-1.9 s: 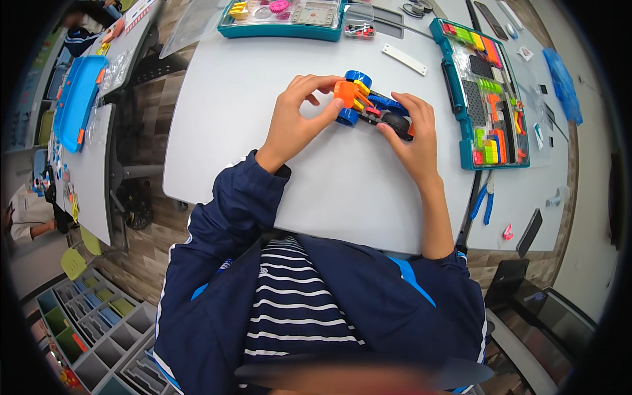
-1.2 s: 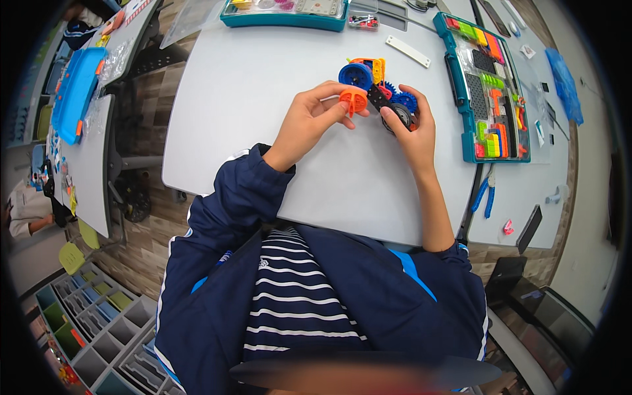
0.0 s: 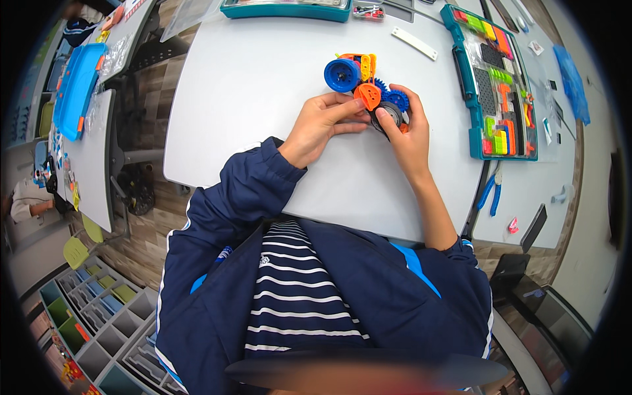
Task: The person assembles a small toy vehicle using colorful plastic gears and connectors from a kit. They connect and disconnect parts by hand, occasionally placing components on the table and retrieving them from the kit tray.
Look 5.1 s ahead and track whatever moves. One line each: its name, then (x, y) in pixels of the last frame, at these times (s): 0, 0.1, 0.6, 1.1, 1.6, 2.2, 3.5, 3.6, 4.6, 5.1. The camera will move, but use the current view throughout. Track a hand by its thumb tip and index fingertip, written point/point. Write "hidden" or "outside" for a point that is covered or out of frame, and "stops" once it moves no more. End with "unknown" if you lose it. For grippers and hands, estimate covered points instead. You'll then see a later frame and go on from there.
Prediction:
toy vehicle assembly: (375, 89) (375, 89) (368, 89) (368, 89) (369, 87) (375, 94) (389, 92) (388, 89) (377, 100) (381, 102)
orange round disc piece: (367, 96) (367, 97) (366, 99) (366, 97) (366, 94) (374, 96) (389, 109) (388, 107) (365, 112) (371, 115)
blue plastic wheel: (342, 75) (341, 76) (339, 78) (341, 74) (343, 71) (354, 71) (373, 86) (368, 87) (342, 101) (347, 104)
blue plastic wheel: hidden hidden hidden hidden hidden hidden (379, 58) (386, 56) (359, 67) (363, 70)
blue-handled pliers: (491, 191) (491, 191) (491, 191) (491, 191) (491, 191) (491, 191) (491, 191) (491, 191) (491, 191) (512, 188)
left hand: (357, 101)/(363, 100) (357, 101)/(364, 101) (358, 101)/(361, 97) (359, 101)/(359, 101) (358, 101)/(366, 97) (368, 99)/(366, 96) (380, 116)/(367, 65) (373, 109)/(369, 69) (338, 88)/(337, 73) (345, 86)/(342, 62)
right hand: (379, 110)/(391, 88) (378, 110)/(390, 89) (377, 113)/(384, 91) (377, 112)/(384, 91) (377, 112)/(384, 92) (381, 113)/(388, 92) (393, 107)/(400, 85) (391, 105)/(402, 81) (477, 138)/(497, 134) (504, 180)/(517, 182)

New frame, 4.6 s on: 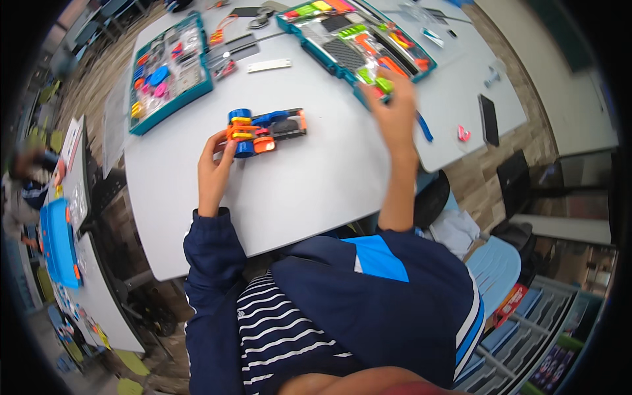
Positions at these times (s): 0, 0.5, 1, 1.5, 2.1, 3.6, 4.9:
toy vehicle assembly: (267, 129) (270, 129) (283, 130) (281, 130) (283, 130) (242, 124) (234, 129)
orange round disc piece: (264, 145) (269, 144) (294, 143) (292, 143) (292, 141) (247, 135) (219, 139)
blue plastic wheel: (244, 149) (249, 149) (274, 156) (272, 153) (274, 152) (233, 148) (204, 134)
blue plastic wheel: (239, 116) (243, 116) (254, 128) (257, 122) (258, 122) (214, 122) (222, 104)
blue-handled pliers: (424, 126) (431, 106) (274, 34) (258, 40) (277, 36) hidden hidden
left hand: (234, 142)/(229, 131) (238, 136)/(227, 121) (263, 157)/(242, 116) (274, 163)/(256, 120) (274, 160)/(255, 119) (236, 147)/(206, 107) (194, 134)/(207, 144)
right hand: (358, 95)/(375, 77) (420, 107)/(434, 98) (273, 44)/(279, 30) (252, 47)/(258, 32) (246, 64)/(243, 50) (278, 61)/(276, 57) (242, 110)/(247, 115)

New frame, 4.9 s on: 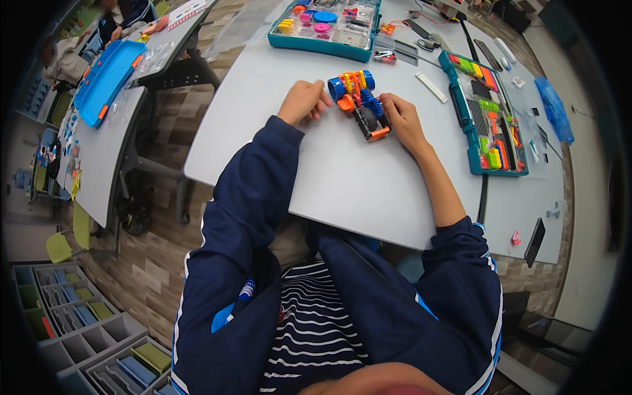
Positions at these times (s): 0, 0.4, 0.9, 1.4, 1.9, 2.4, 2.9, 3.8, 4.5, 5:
toy vehicle assembly: (362, 106) (361, 105) (361, 100) (361, 98) (359, 98) (363, 95) (361, 97) (354, 101) (351, 119) (356, 122)
orange round disc piece: (347, 103) (347, 103) (339, 110) (296, 83) stops
blue plastic wheel: (336, 89) (336, 87) (337, 88) (335, 90) (335, 92) (338, 92) (336, 93) (325, 96) (318, 105) (323, 112)
blue plastic wheel: (367, 80) (368, 80) (369, 80) (367, 79) (365, 79) (368, 78) (365, 79) (354, 76) (349, 85) hidden
left hand: (326, 82)/(327, 100) (343, 96)/(346, 111) (337, 96)/(341, 111) (297, 75)/(284, 84) (208, 59)/(175, 47) (128, 62)/(99, 59) (132, 63)/(102, 53) (158, 60)/(128, 48) (331, 109)/(323, 96) (339, 112)/(325, 96)
right hand: (382, 97)/(377, 105) (370, 107)/(375, 100) (356, 121)/(375, 94) (358, 121)/(373, 95) (359, 119)/(371, 95) (365, 114)/(372, 92) (363, 115)/(370, 92) (356, 124)/(365, 94) (356, 83)/(345, 81) (338, 72)/(330, 88)

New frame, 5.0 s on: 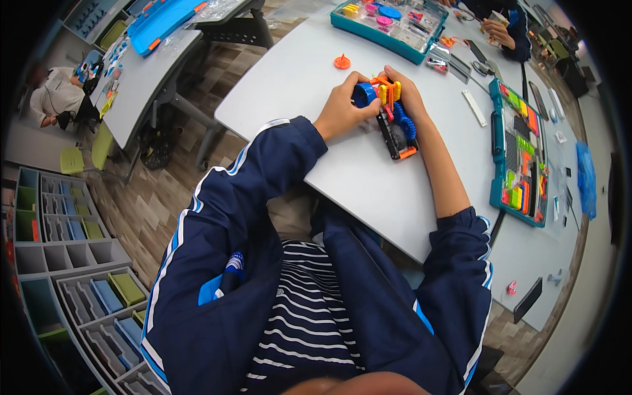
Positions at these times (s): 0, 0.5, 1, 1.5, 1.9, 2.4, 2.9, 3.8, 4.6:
toy vehicle assembly: (393, 117) (406, 109) (413, 111) (413, 112) (370, 128) (364, 139) (370, 128) (371, 119) (333, 124)
blue plastic wheel: (363, 95) (358, 92) (375, 101) (358, 90) stops
left hand: (379, 101)/(370, 83) (377, 99)/(361, 81) (381, 108)/(372, 89) (365, 80)/(356, 61) (379, 104)/(357, 89) (375, 108)/(354, 106) (374, 95)/(356, 94) (376, 88)/(351, 89) (331, 89)/(317, 93)
right hand: (389, 65)/(378, 78) (402, 65)/(391, 76) (417, 67)/(406, 74) (417, 67)/(405, 75) (371, 83)/(365, 94) (371, 93)/(365, 103) (374, 83)/(368, 90) (385, 69)/(384, 82) (376, 85)/(388, 75)

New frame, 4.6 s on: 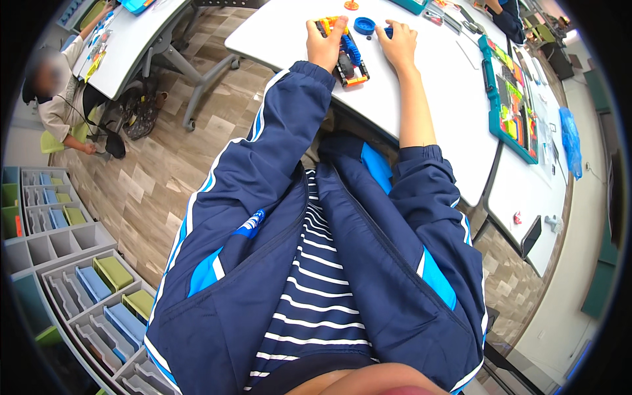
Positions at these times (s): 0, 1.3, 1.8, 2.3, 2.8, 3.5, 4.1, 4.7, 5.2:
toy vehicle assembly: (344, 51) (329, 33) (355, 20) (347, 24) (346, 28) (354, 33) (356, 32) (370, 40) (373, 42)
left hand: (345, 18)/(327, 26) (307, 8)/(312, 9) (374, 37)/(350, 24) (366, 39)/(346, 32) (362, 39)/(346, 35) (365, 43)/(350, 39) (363, 41)/(351, 40) (374, 49)/(359, 46) (373, 51)/(360, 50)
right hand: (379, 26)/(389, 20) (351, 53)/(351, 43) (362, 50)/(362, 44) (347, 61)/(349, 61) (344, 64)/(349, 67) (346, 67)/(349, 69) (353, 65)/(349, 67) (376, 41)/(367, 47) (380, 43)/(370, 51)

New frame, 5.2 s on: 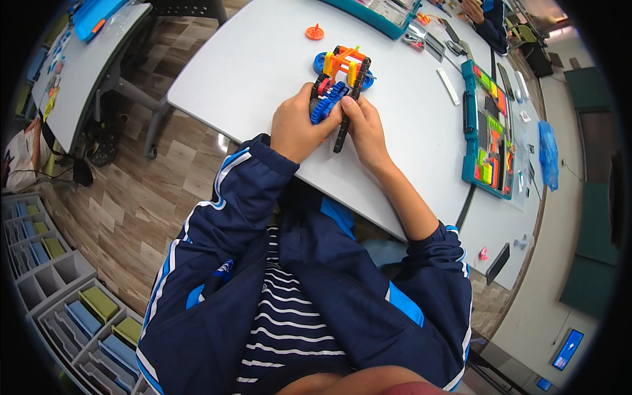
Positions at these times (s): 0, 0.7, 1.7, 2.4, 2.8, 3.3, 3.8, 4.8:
toy vehicle assembly: (338, 93) (336, 89) (350, 92) (362, 87) (366, 87) (361, 88) (363, 86) (373, 76)
left hand: (337, 107)/(321, 102) (341, 116)/(316, 82) (328, 109)/(325, 90) (329, 106)/(333, 85) (329, 99)/(333, 81) (327, 94)/(332, 81) (340, 107)/(339, 93) (347, 108)/(348, 79)
right hand: (346, 96)/(334, 104) (347, 91)/(338, 88) (371, 92)/(356, 83) (340, 103)/(361, 74) (336, 100)/(365, 78) (335, 99)/(360, 78) (345, 96)/(364, 78) (382, 87)/(382, 68)

